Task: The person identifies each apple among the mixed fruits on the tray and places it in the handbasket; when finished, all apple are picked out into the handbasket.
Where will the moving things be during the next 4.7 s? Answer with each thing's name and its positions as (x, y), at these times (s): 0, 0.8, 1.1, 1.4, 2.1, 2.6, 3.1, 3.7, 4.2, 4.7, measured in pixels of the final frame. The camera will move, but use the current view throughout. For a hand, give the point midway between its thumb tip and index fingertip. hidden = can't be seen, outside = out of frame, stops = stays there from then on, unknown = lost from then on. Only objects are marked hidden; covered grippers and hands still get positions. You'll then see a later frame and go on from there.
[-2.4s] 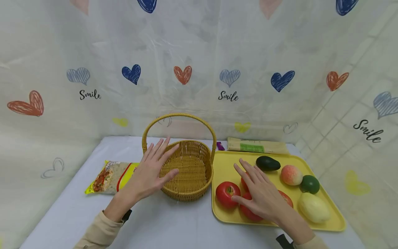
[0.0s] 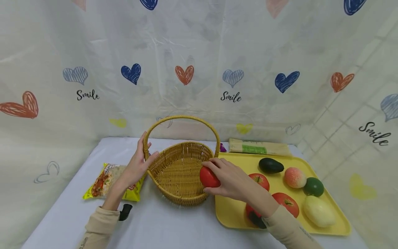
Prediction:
red apple: (210, 176) (169, 167) (167, 170) stops
right hand: (207, 178) (169, 168) (165, 172) (165, 172) (165, 175) (176, 171) (211, 180) (240, 206) (243, 211) (246, 215)

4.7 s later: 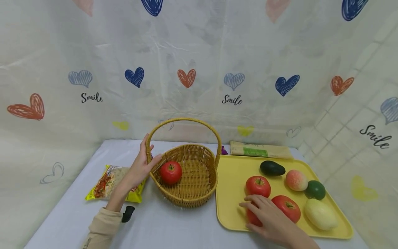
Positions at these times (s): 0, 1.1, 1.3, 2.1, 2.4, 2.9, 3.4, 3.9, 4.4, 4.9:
red apple: (256, 216) (234, 190) (224, 183) (195, 166) (195, 164) (197, 162) (198, 162) (198, 163) stops
right hand: (247, 217) (229, 194) (219, 189) (193, 172) (193, 169) (193, 164) (193, 162) (193, 163) (192, 167) (193, 166)

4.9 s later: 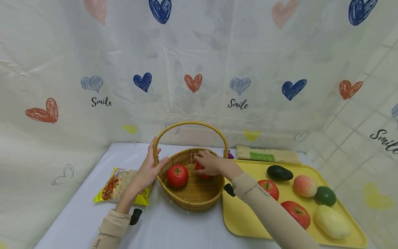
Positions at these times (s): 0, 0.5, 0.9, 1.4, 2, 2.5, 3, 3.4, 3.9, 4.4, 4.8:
red apple: (267, 191) (267, 191) (267, 191) (267, 191) (267, 191) (267, 195) (267, 198) (264, 198) (250, 197) (239, 189) (221, 183)
right hand: (200, 170) (213, 179) (231, 180) (251, 177) (255, 187) (258, 195) (259, 198) (255, 198) (241, 198) (231, 191) (215, 184)

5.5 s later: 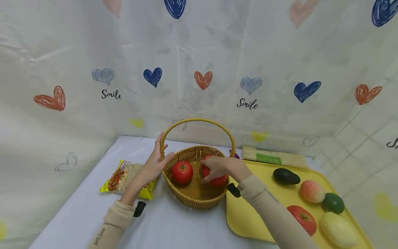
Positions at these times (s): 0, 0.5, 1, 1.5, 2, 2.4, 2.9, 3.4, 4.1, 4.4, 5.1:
red apple: (215, 175) (214, 176) (212, 183) stops
red apple: (302, 221) (302, 221) (302, 221) (302, 221) (302, 221) (302, 221) (302, 221) (302, 221) (298, 221) (296, 222) (264, 206)
right hand: (208, 179) (209, 184) (207, 191) (207, 190) (215, 182) (227, 187) (273, 202) (283, 216) (286, 223) (286, 223) (256, 207)

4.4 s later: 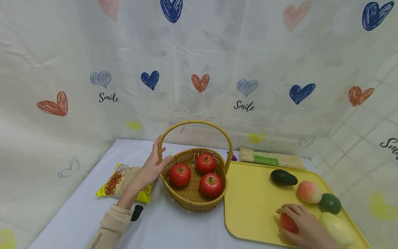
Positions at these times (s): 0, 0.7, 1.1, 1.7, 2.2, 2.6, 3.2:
red apple: (293, 222) (261, 206) (226, 196) (196, 181) (185, 179) (183, 178) (187, 186)
right hand: (283, 223) (253, 208) (221, 200) (192, 184) (181, 182) (181, 181) (186, 188)

